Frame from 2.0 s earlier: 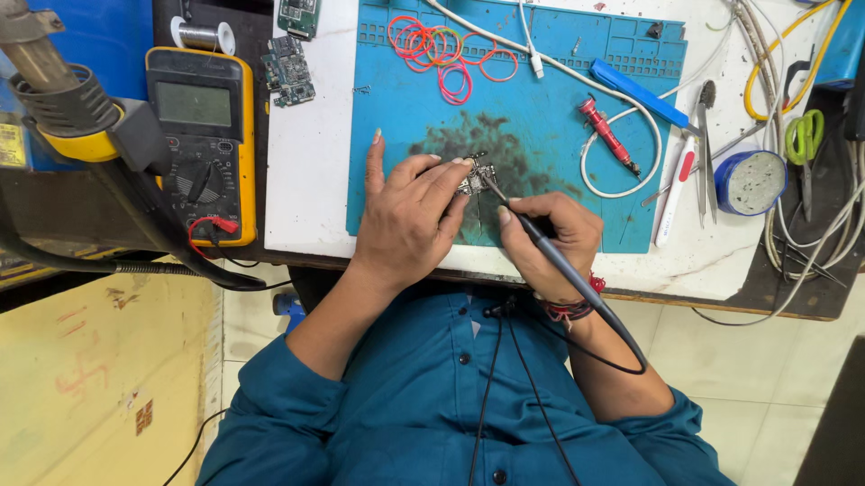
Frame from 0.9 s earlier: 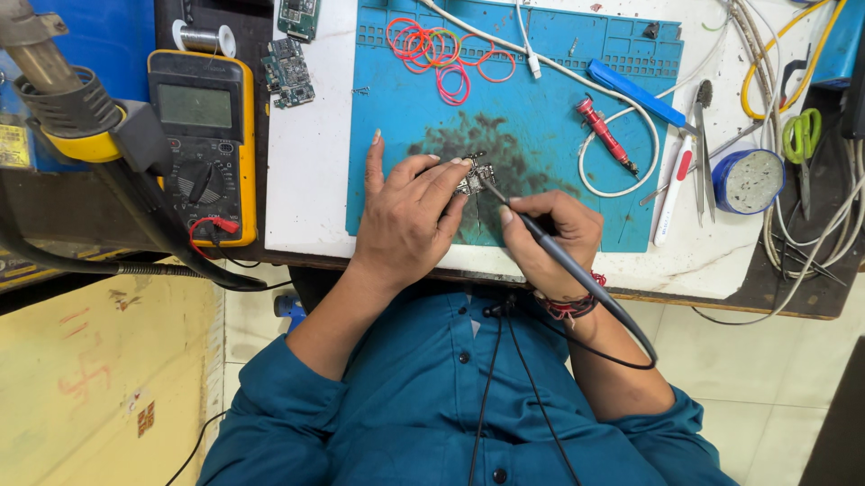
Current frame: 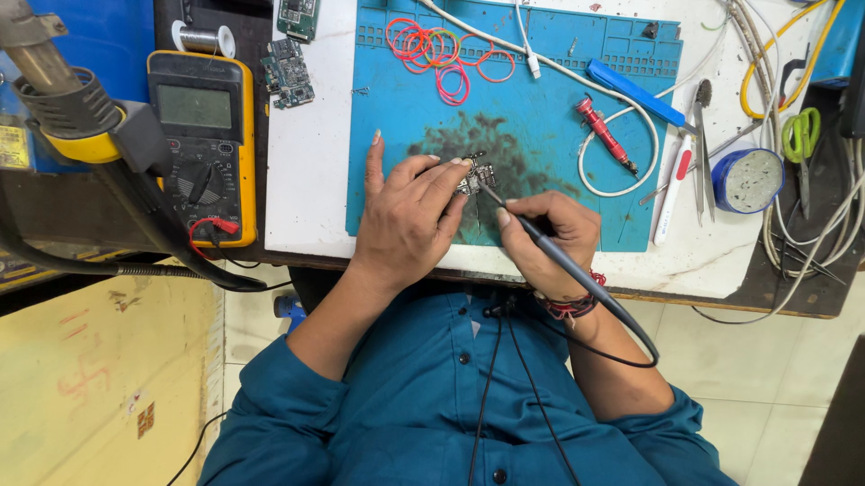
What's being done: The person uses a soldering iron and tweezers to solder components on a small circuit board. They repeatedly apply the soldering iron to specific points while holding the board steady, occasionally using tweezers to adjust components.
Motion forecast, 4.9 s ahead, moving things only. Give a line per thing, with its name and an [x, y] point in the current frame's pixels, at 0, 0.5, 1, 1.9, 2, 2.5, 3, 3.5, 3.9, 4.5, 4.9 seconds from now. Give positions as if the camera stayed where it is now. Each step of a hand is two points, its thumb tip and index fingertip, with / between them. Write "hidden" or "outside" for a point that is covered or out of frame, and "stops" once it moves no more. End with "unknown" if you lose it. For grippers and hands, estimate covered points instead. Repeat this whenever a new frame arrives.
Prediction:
right hand: [506, 213]/[513, 207] [504, 214]/[512, 210] [503, 213]/[511, 206] [501, 211]/[509, 204] [500, 212]/[507, 204] [503, 212]/[509, 207] [507, 210]/[513, 204] [503, 212]/[509, 200] [503, 212]/[509, 201] [516, 200]/[528, 188] [506, 212]/[511, 205]

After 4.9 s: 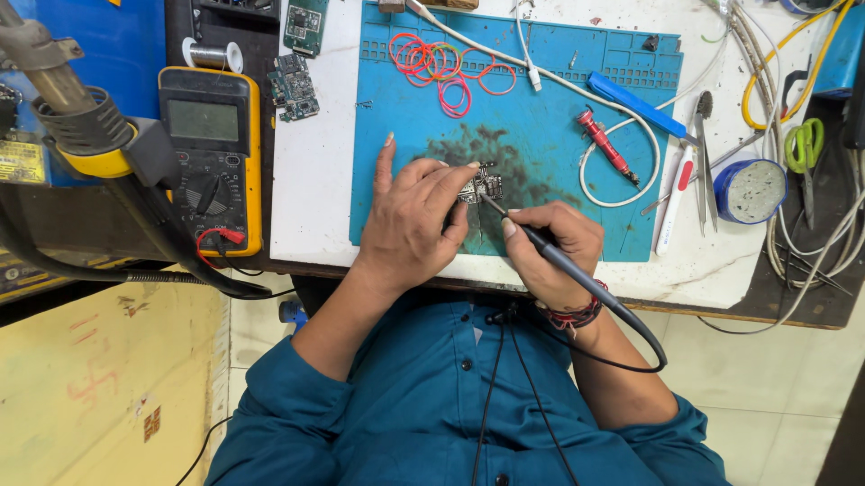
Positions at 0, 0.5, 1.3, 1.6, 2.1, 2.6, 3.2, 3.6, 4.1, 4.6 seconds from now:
left hand: [461, 207]/[473, 162] [453, 207]/[474, 166] [478, 221]/[475, 152] [475, 219]/[476, 156] [476, 217]/[477, 158] [476, 219]/[477, 159] [484, 224]/[476, 156] stops
right hand: [508, 221]/[513, 214] [531, 207]/[541, 198] [522, 218]/[523, 214] [510, 218]/[513, 212] stops

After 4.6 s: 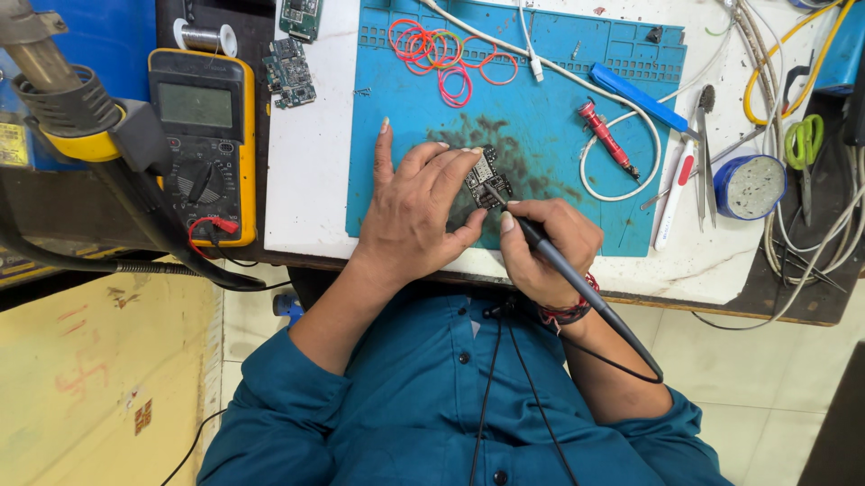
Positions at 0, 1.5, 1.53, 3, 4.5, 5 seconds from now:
right hand: [510, 215]/[516, 205] [511, 217]/[517, 207] [511, 217]/[517, 207] [498, 217]/[506, 203] [848, 109]/[848, 105] unknown

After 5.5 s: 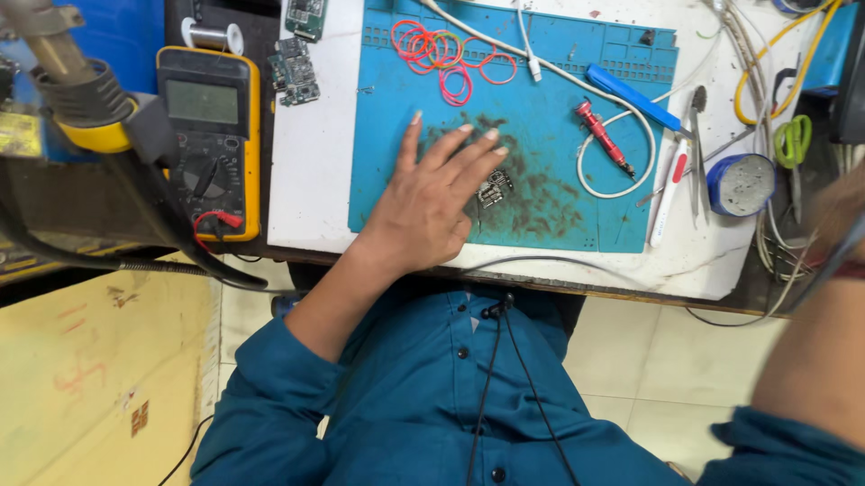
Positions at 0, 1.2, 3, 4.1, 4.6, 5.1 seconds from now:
grey soldering iron: [835, 257] [556, 258] [570, 242] [570, 247] [565, 246] [676, 265]
small circuit board with silver shield: [492, 188] [482, 179] [475, 182] [489, 176] stops
left hand: [460, 216]/[498, 150] [473, 203]/[475, 154] [504, 76]/[500, 0] [491, 187]/[493, 151] stops
right hand: [813, 106]/[841, 87] [514, 216]/[524, 213] [526, 203]/[535, 198] [526, 201]/[536, 198] [524, 202]/[532, 199] [696, 184]/[704, 180]

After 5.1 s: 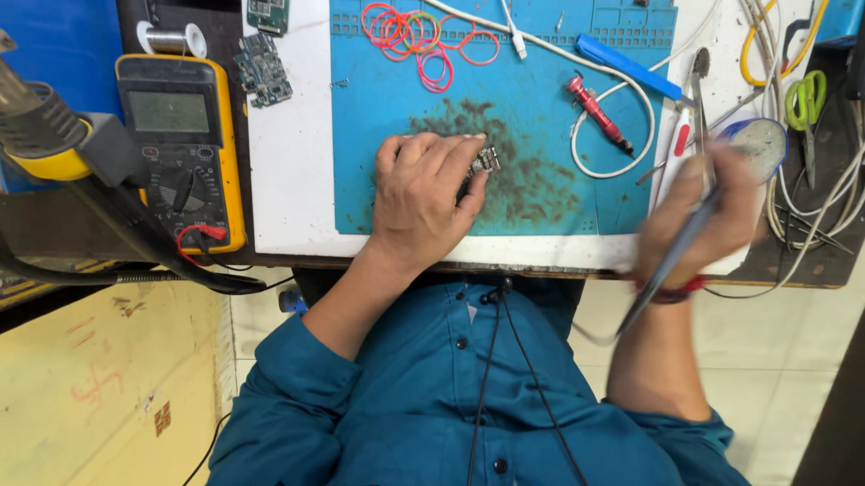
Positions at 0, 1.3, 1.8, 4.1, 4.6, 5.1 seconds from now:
grey soldering iron: [683, 243] [618, 161] [640, 161] [586, 163] [563, 107] [540, 49]
small circuit board with silver shield: [482, 162] [479, 175] [482, 174] [466, 175] stops
round blue tin: [754, 149] [508, 108] stops
red precision screwdriver: [599, 115] [584, 98] [594, 102] [575, 122] hidden hidden
left hand: [481, 175]/[480, 138] [479, 192]/[477, 162] [485, 194]/[483, 147] unknown
right hand: [701, 156]/[710, 151] [607, 115]/[614, 101] [596, 96]/[658, 92] [555, 111]/[587, 85] unknown

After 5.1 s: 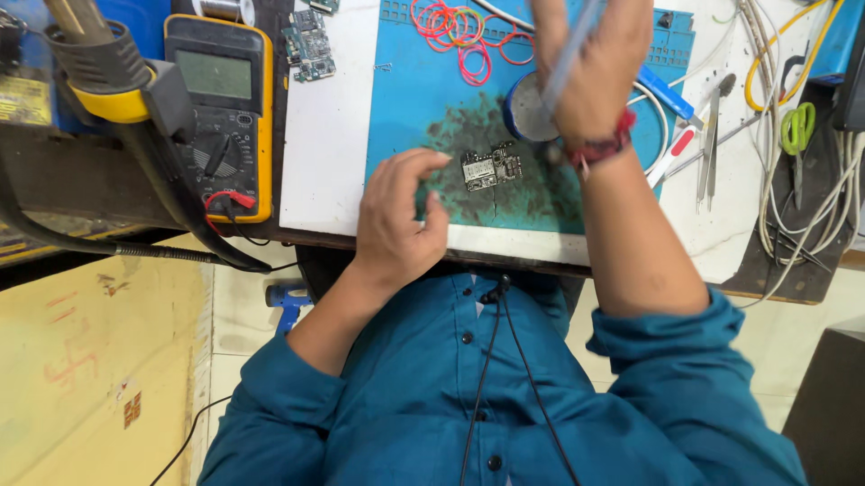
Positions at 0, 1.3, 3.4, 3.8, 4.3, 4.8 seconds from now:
grey soldering iron: [570, 57] [581, 246] [574, 247] stops
left hand: [434, 194]/[440, 154] [484, 196]/[485, 153] unknown
right hand: [562, 4]/outside [537, 207]/[549, 207] [529, 201]/[541, 201] stops

